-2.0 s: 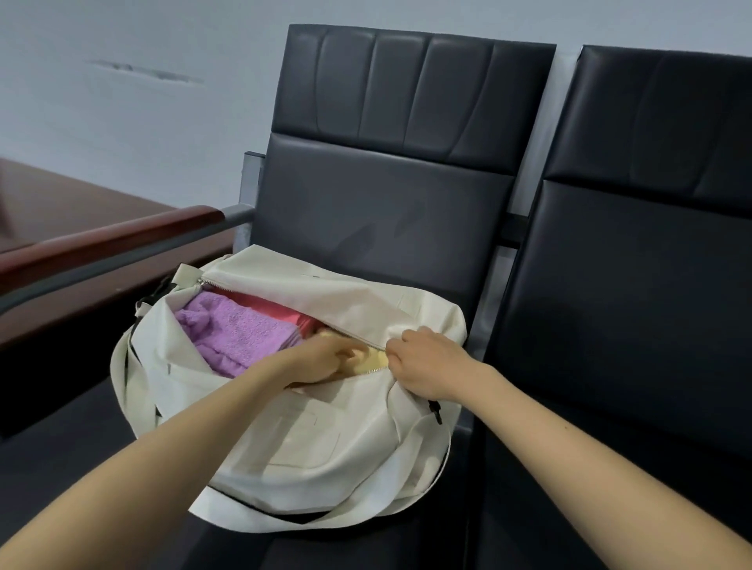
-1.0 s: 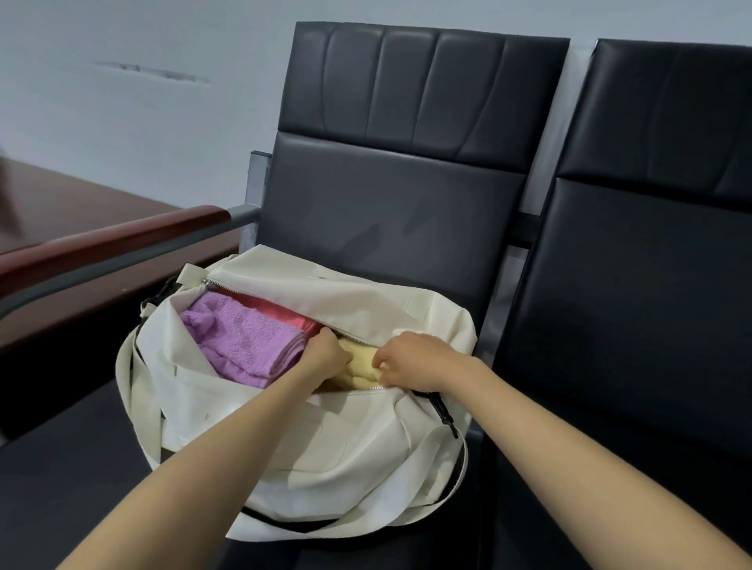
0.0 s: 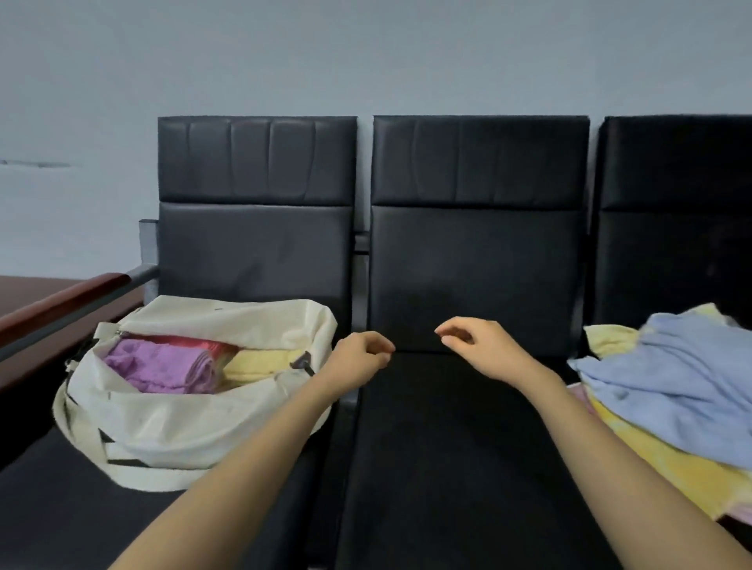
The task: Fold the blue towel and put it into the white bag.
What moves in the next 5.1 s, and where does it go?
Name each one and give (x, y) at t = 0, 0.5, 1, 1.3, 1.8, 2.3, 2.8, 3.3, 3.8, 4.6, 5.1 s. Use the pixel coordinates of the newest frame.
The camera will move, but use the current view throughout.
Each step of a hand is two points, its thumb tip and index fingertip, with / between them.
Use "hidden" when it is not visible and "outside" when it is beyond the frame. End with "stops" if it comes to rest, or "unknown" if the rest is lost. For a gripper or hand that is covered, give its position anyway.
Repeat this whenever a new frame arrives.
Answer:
light blue towel: (681, 382) (681, 382) (693, 383) (705, 381) (538, 413) (479, 440) (506, 432) (507, 432) (490, 441) (496, 458) (501, 438)
left hand: (386, 354)/(394, 351) (630, 419)/(630, 410) (697, 447)/(689, 434) (721, 395)/(712, 416) (534, 427)/(526, 431) (490, 438)/(487, 398) (444, 467)/(436, 471) (492, 464)/(474, 450) (463, 448)/(460, 445) (471, 517)/(444, 489) (474, 455)/(475, 444)
right hand: (442, 336)/(432, 332) (705, 434)/(698, 424) (739, 467)/(726, 439) (741, 451)/(737, 419) (578, 406)/(560, 400) (548, 409)/(541, 403) (466, 520)/(464, 516) (496, 426)/(492, 429) (558, 432)/(538, 438) (542, 523)/(545, 508) (534, 472)/(540, 475)

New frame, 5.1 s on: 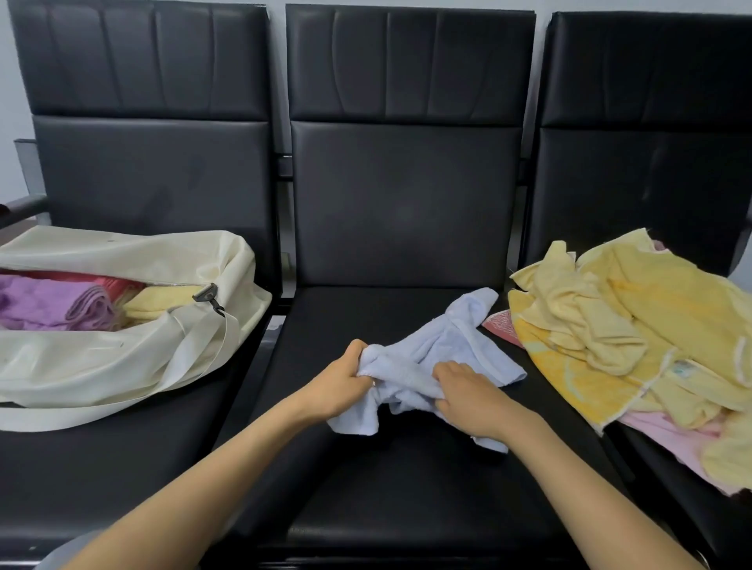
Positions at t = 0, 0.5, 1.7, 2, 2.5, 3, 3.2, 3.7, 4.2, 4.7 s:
light blue towel: (423, 364) (407, 381) (410, 408) (412, 419) (450, 446) (421, 306) (419, 247) (407, 384) (405, 408) (405, 407)
left hand: (374, 377)/(375, 367) (370, 384)/(366, 386) (390, 411)/(398, 407) (377, 463)/(363, 457) (398, 421)/(414, 396) (325, 235)/(339, 214) (311, 256)/(332, 236) (375, 448)/(369, 445) (368, 397)/(347, 410) (330, 348)/(310, 359)
right hand: (435, 391)/(439, 393) (429, 375)/(434, 376) (417, 459)/(427, 440) (446, 394)/(451, 391) (484, 431)/(456, 364) (501, 237)/(490, 211) (506, 271)/(493, 238) (493, 433)/(473, 426) (449, 422)/(443, 420) (463, 350)/(457, 355)

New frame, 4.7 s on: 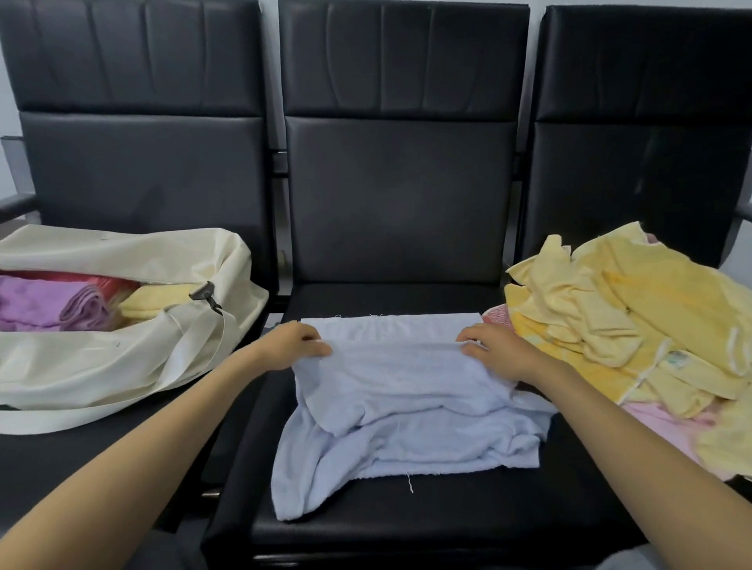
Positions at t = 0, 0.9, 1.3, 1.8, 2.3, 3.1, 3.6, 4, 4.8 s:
light blue towel: (405, 402) (408, 408) (405, 406) (402, 354) (426, 248) (407, 235) (410, 398) (408, 393) (389, 381)
left hand: (329, 345)/(309, 356) (322, 317)/(306, 314) (320, 331)/(314, 333) (291, 223)/(274, 243) (209, 79)/(221, 98) (235, 161)/(241, 173) (282, 343)/(293, 356) (294, 327)/(299, 340) (330, 349)/(315, 349)
right hand: (462, 345)/(455, 349) (458, 323)/(464, 309) (466, 327)/(473, 327) (539, 249)/(538, 254) (650, 75)/(630, 76) (581, 159)/(567, 151) (539, 362)/(526, 364) (513, 337)/(511, 335) (456, 336)/(452, 323)

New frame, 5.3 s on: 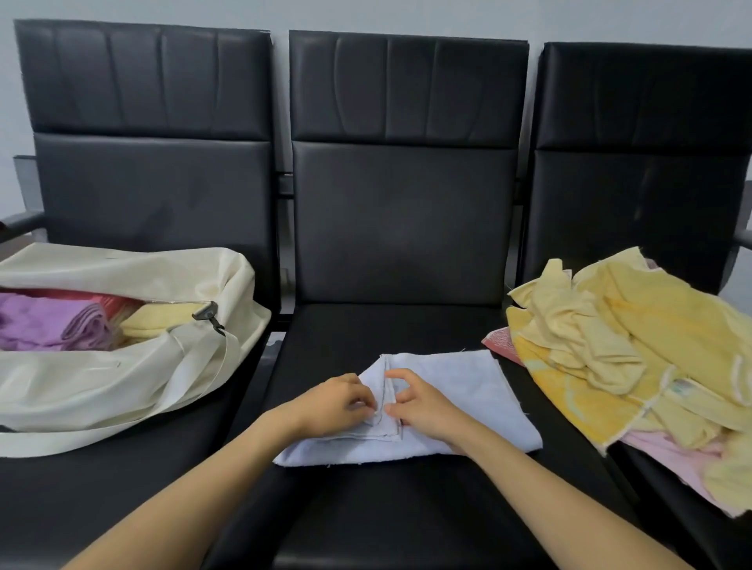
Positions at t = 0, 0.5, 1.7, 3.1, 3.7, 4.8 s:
light blue towel: (417, 409) (418, 407) (402, 408) (419, 420) (427, 423) (414, 394)
left hand: (375, 410)/(375, 411) (342, 370)/(357, 370) (324, 368)/(321, 376) (386, 375)/(387, 364) (415, 424)/(403, 386) (396, 380)/(363, 343)
right hand: (384, 403)/(380, 380) (372, 383)/(375, 389) (385, 374)/(379, 363) (443, 394)/(438, 354) (461, 401)/(466, 371) (451, 372)/(441, 351)

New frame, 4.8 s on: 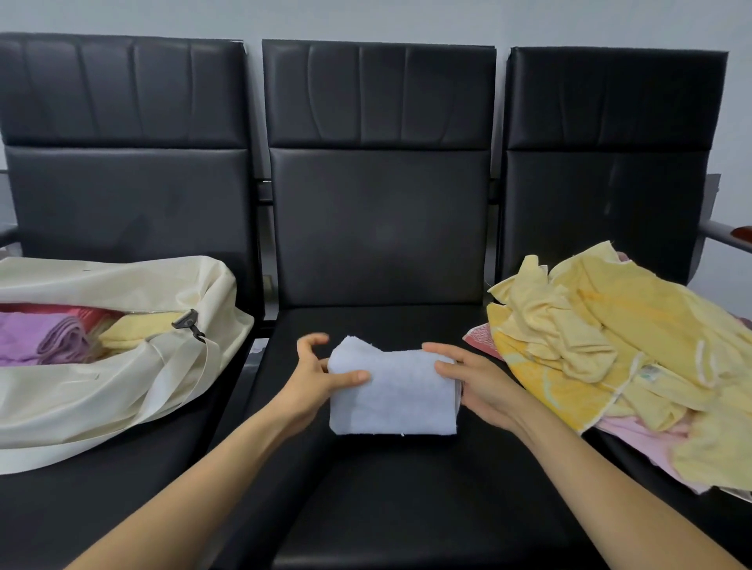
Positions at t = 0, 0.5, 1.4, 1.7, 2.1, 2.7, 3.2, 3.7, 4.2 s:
light blue towel: (394, 391) (376, 363) (361, 364) (342, 369) (187, 278) (109, 321) (89, 307) (90, 307) (95, 352)
left hand: (374, 378)/(342, 344) (341, 372)/(338, 322) (316, 344)/(308, 332) (320, 366)/(332, 351) (167, 293)/(180, 269) (92, 341)/(107, 318) (64, 312)/(76, 293) (71, 314)/(82, 295) (94, 357)/(104, 347)
right hand: (429, 368)/(419, 349) (407, 378)/(418, 340) (397, 338)/(397, 336) (380, 366)/(371, 358) (243, 277)/(229, 269) (160, 322)/(148, 312) (145, 309)/(143, 303) (158, 298)/(155, 288) (134, 363)/(153, 361)

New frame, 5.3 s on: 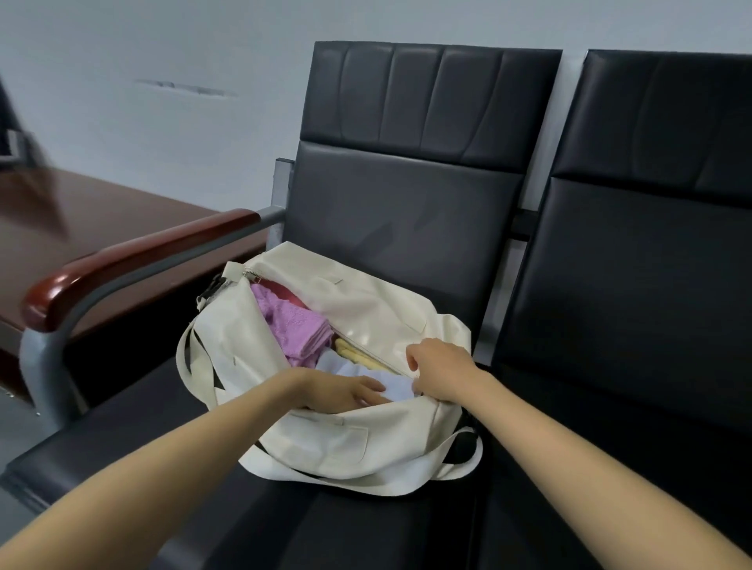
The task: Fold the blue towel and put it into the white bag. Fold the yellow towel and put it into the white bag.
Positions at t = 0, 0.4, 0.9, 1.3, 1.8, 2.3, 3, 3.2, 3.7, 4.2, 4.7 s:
light blue towel: (367, 378) (362, 376) (382, 382) (355, 348) (355, 348) (355, 348) (355, 348) (355, 348) (355, 348) hidden hidden
white duffel bag: (329, 374) (330, 373) (326, 375) (329, 370) (331, 369) (329, 364) (331, 366) (332, 366) (333, 364) (335, 358) (391, 401)
left hand: (369, 408)/(393, 411) (387, 405)/(406, 417) (389, 400)/(381, 416) (385, 378)/(356, 378) (364, 337)/(366, 342) (379, 265)/(389, 256) (375, 283)/(358, 282) (350, 287)/(338, 283) (337, 298)/(340, 274) (373, 330)/(373, 323) outside
right hand: (419, 376)/(416, 366) (418, 376)/(422, 360) (390, 399)/(433, 415) (396, 375)/(417, 387) (407, 359)/(423, 354) (445, 304)/(443, 281) (394, 324)/(391, 322) (420, 327)/(384, 309) (414, 327)/(381, 320) (444, 344)/(428, 344) outside

